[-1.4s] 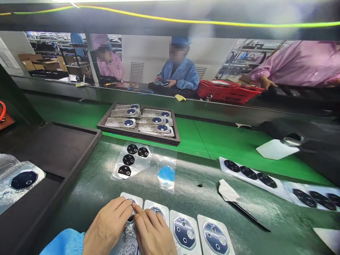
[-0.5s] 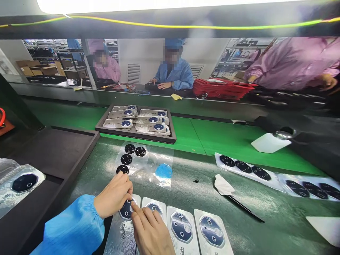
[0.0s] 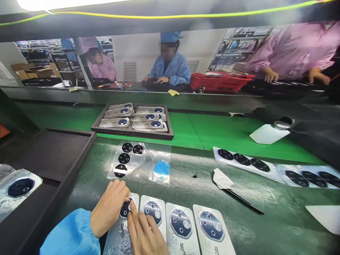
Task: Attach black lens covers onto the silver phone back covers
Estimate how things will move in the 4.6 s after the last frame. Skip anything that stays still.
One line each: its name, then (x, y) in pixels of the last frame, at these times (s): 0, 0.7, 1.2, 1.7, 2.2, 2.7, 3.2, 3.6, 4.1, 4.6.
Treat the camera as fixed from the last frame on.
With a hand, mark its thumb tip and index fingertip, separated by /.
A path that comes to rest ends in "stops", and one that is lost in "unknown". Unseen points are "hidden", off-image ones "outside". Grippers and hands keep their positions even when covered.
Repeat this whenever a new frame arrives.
left hand: (125, 194)/(128, 203) (123, 197)/(127, 202) (124, 197)/(128, 201) (124, 196)/(127, 202) (127, 194)/(128, 202) (124, 197)/(127, 205) (124, 198)/(128, 204) (125, 198)/(128, 203) (125, 197)/(129, 204) (124, 211)/(128, 208)
right hand: (135, 228)/(127, 211) (135, 225)/(128, 211) (135, 221)/(127, 213) (134, 217)/(129, 215) (139, 218)/(131, 216) (137, 213)/(132, 208) (135, 207)/(133, 205) (136, 207)/(133, 206) (136, 208)/(135, 208) (136, 203)/(134, 209)

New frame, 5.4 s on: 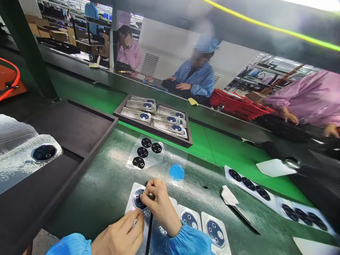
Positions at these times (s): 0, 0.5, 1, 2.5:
blue protective film: (140, 199) (152, 177) (173, 171) (179, 171)
left hand: (139, 237)/(145, 224) (137, 236)/(145, 224) (133, 231)/(145, 224) (170, 248)/(175, 235)
right hand: (143, 194)/(144, 202) (161, 176)/(159, 186) (178, 166)/(184, 172) (173, 200)/(171, 198)

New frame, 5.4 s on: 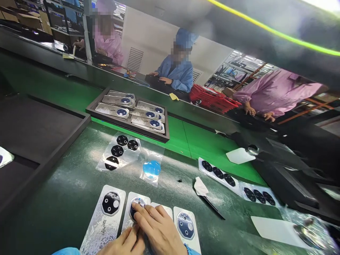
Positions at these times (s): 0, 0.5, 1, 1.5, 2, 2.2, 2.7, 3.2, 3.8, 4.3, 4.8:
right hand: (142, 221)/(134, 215) (144, 218)/(136, 212) (152, 207)/(144, 204) (149, 214)/(139, 205) (151, 213)/(139, 210) (154, 214)/(140, 210) (151, 214)/(142, 213) (150, 212)/(142, 213) (149, 212)/(142, 213) (153, 212)/(142, 212) (156, 239)/(142, 229)

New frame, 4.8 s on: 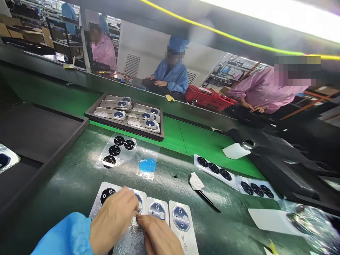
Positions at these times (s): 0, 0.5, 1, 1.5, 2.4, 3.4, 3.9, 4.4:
blue protective film: (137, 203) (137, 203) (137, 203) (137, 203) (133, 205) (134, 200) (136, 212) (150, 161)
left hand: (131, 210)/(135, 216) (133, 187)/(139, 191) (136, 184)/(138, 190) (137, 186)/(140, 193) (125, 205)/(131, 213) (133, 187)/(139, 191) (126, 210)/(136, 220) (150, 154)/(151, 156)
right hand: (152, 230)/(138, 220) (146, 233)/(135, 223) (140, 228)/(131, 221) (138, 226)/(131, 221) (140, 227)/(131, 221) (137, 242)/(129, 235) (135, 239)/(129, 236) (147, 244)/(139, 238)

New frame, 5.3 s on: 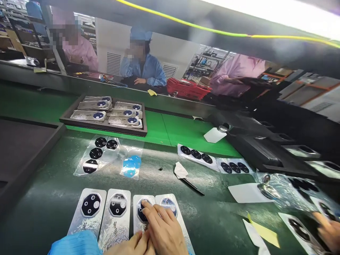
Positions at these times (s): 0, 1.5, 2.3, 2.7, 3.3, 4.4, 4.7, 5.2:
blue protective film: (144, 210) (144, 210) (144, 210) (144, 210) (144, 210) (130, 165) hidden hidden
right hand: (156, 215)/(142, 209) (155, 216)/(142, 212) (148, 199)/(146, 202) (150, 201)/(149, 206) (148, 197)/(145, 200) (154, 164)/(151, 161) (177, 204)/(169, 205) (180, 212)/(166, 207)

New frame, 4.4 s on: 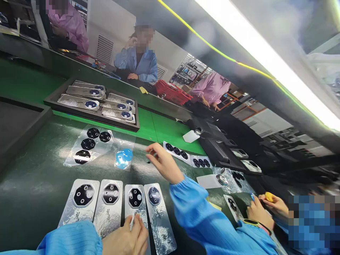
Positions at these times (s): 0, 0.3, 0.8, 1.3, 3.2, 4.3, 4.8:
blue protective film: (154, 196) (154, 196) (154, 196) (154, 196) hidden (122, 155) hidden
white wiping cloth: (164, 164) (164, 164) (164, 164) (164, 164) hidden (164, 163) (170, 180)
black tweezers: (173, 177) (173, 177) (173, 177) (173, 177) hidden (170, 172) (186, 193)
left hand: (145, 243)/(143, 231) (164, 253)/(161, 224) (164, 241)/(160, 227) (164, 242)/(160, 227) (162, 239)/(161, 227) unknown
right hand: (147, 157)/(144, 155) (163, 192)/(157, 193) (165, 198)/(154, 195) (162, 190)/(156, 190) unknown

